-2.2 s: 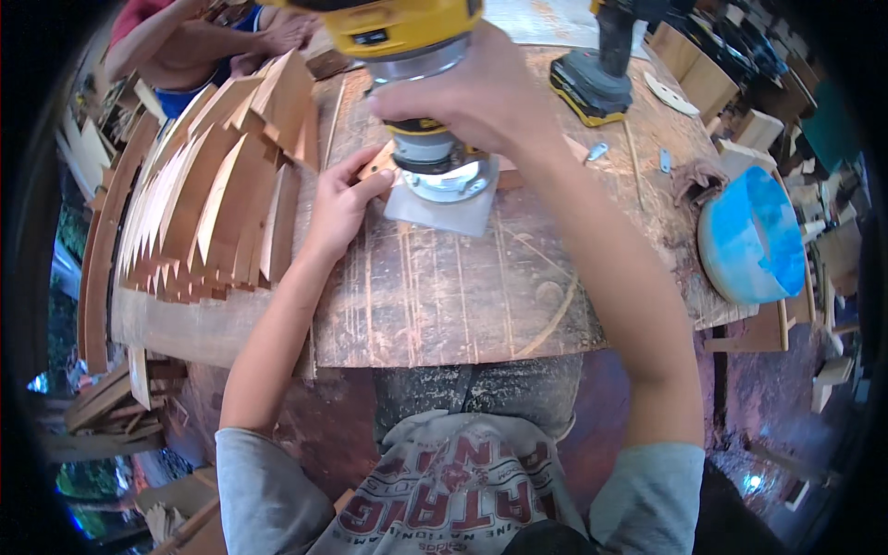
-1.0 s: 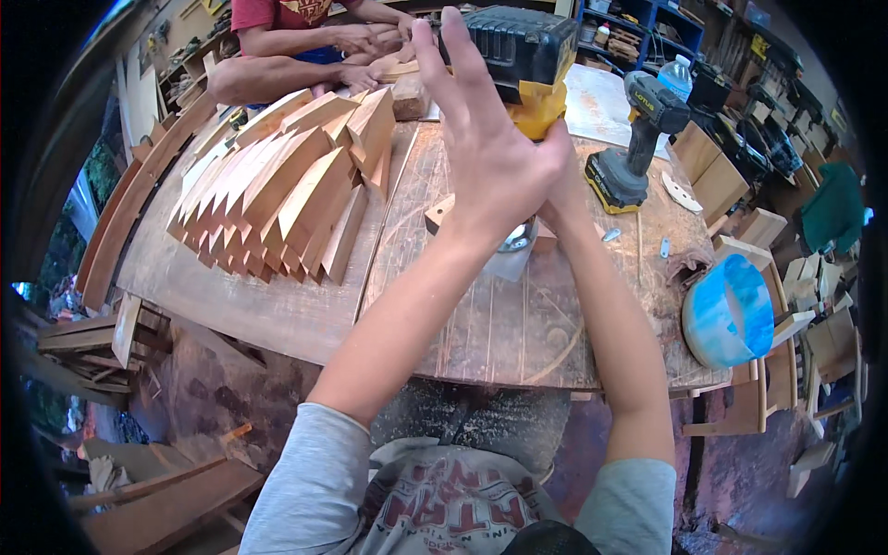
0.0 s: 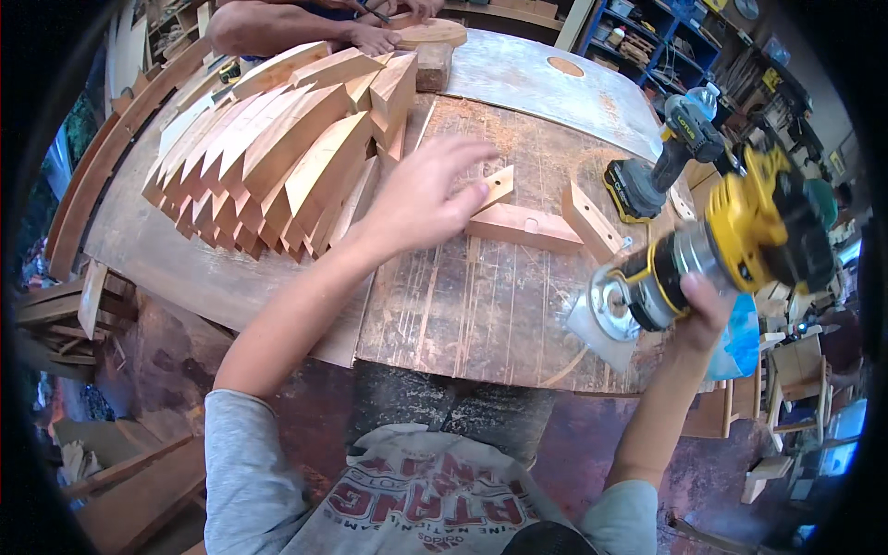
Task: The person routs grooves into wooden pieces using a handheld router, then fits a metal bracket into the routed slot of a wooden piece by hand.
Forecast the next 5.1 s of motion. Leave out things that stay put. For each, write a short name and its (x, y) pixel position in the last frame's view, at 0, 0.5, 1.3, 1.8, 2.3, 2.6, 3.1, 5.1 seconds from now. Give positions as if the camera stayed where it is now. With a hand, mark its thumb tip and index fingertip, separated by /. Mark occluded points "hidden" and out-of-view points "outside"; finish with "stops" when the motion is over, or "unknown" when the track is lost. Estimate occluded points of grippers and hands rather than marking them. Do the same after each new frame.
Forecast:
yellow DeWalt cordless router: (715, 250) (702, 247) (603, 138) (609, 146) (604, 144) (607, 141) (591, 117) (526, 262)
mitred wooden piece with slot: (524, 228) (533, 232) (499, 225) hidden hidden hidden hidden hidden
left hand: (483, 185)/(486, 140) (504, 230)/(510, 189) (479, 208)/(486, 187) (480, 205)/(488, 181) (482, 206)/(491, 182) (491, 169)/(500, 138) (603, 130)/(565, 9) (561, 119)/(587, 93)
right hand: (684, 271)/(701, 214) (670, 272)/(689, 223) (556, 165)/(573, 125) (572, 171)/(589, 121) (567, 170)/(582, 124) (568, 170)/(585, 119) (556, 163)/(575, 119) (571, 168)/(580, 130)

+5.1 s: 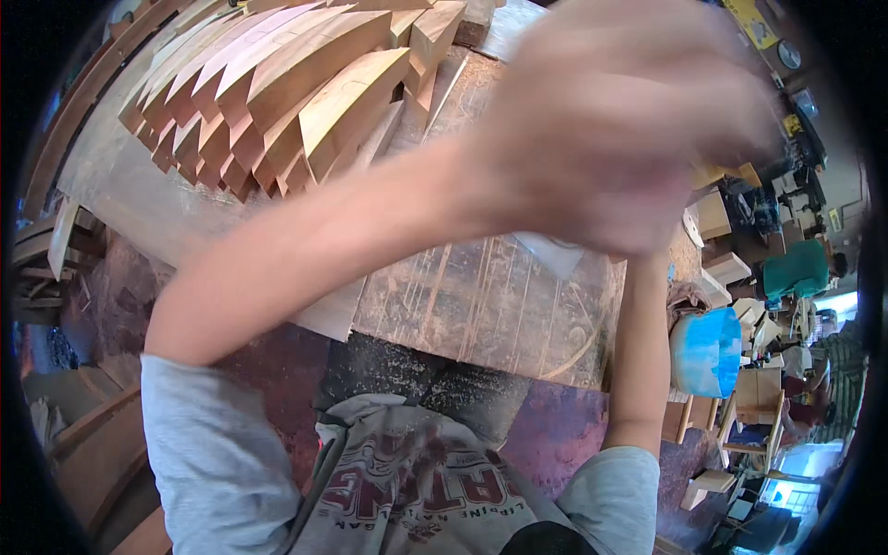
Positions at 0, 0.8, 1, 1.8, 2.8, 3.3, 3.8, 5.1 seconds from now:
yellow DeWalt cordless router: (555, 253) (660, 154) (659, 154) (660, 153) (653, 150) (658, 155) (678, 145) (728, 307)
mitred wooden piece with slot: hidden (524, 196) (523, 197) (523, 196) (522, 196) (525, 194) hidden (566, 218)
left hand: (683, 136)/(730, 129) (505, 190)/(508, 151) (506, 191)/(509, 151) (503, 191)/(507, 152) (501, 191)/(507, 151) (505, 188)/(510, 148) (636, 189)/(611, 66) (547, 190)/(556, 146)
right hand: (629, 168)/(642, 131) (650, 186)/(670, 125) (655, 186)/(673, 125) (657, 184)/(674, 126) (647, 182)/(671, 123) (647, 183)/(665, 123) (611, 161)/(635, 124) (690, 308)/(719, 262)

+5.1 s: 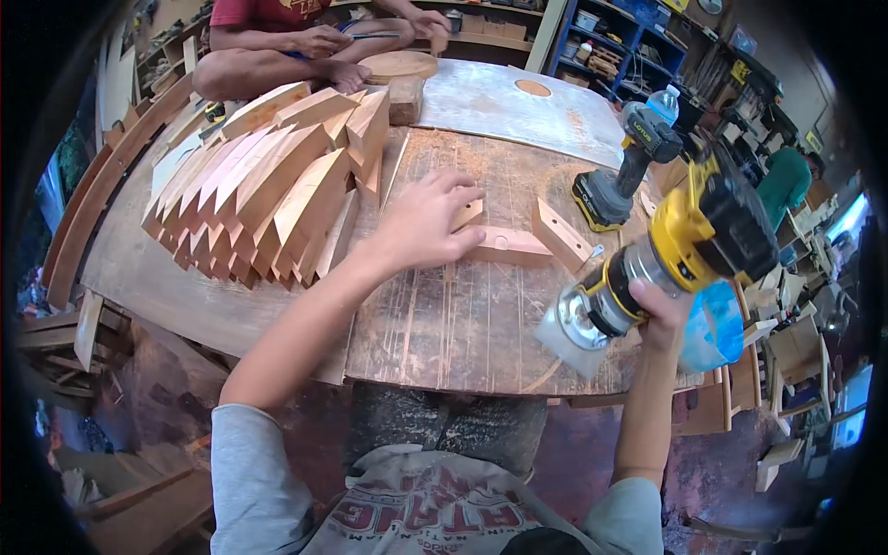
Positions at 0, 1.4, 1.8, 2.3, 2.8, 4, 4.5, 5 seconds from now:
yellow DeWalt cordless router: (663, 261) (651, 284) stops
mitred wooden piece with slot: (502, 246) (461, 265) (462, 316) (462, 327) (464, 335) (468, 325) (472, 324) (483, 329)
small metal bracket: (597, 251) (633, 260) (582, 289) (492, 336) (486, 349) (463, 351) (468, 363) (461, 379)
left hand: (477, 228)/(477, 190) (457, 297)/(437, 265) (439, 349)/(424, 317) (432, 363)/(465, 279) (444, 376)/(460, 286) (471, 329)/(494, 298) (458, 338)/(479, 295) (460, 343)/(480, 308)
right hand: (633, 279)/(653, 228) (642, 272)/(644, 271) (556, 389)/(558, 372) (498, 328)/(495, 319) (489, 339)/(489, 331) (486, 370)/(491, 347) (488, 378)/(492, 366) (477, 397)/(473, 373)

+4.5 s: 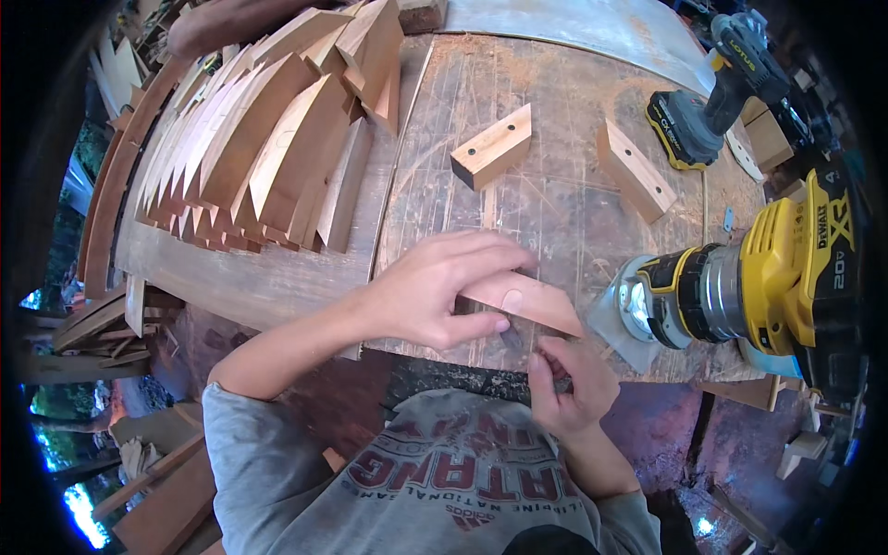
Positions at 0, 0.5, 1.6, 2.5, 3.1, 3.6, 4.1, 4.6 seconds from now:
mitred wooden piece with slot: (516, 297) (526, 302) hidden (663, 43) stops
small metal bracket: (511, 337) (502, 353) hidden hidden (685, 114) (632, 70) (637, 74) (639, 75)
left hand: (498, 311)/(528, 255) (501, 313)/(529, 271) (626, 62)/(640, 57) (699, 126)/(684, 141) (674, 93)/(674, 100) (632, 58)/(629, 60) (636, 65)/(632, 58) (637, 76)/(634, 64)
right hand: (534, 355)/(539, 346) (519, 372)/(517, 348) (704, 356)/(706, 349) (766, 243)/(754, 212) (731, 178)/(722, 168) (728, 196)/(729, 182) stops

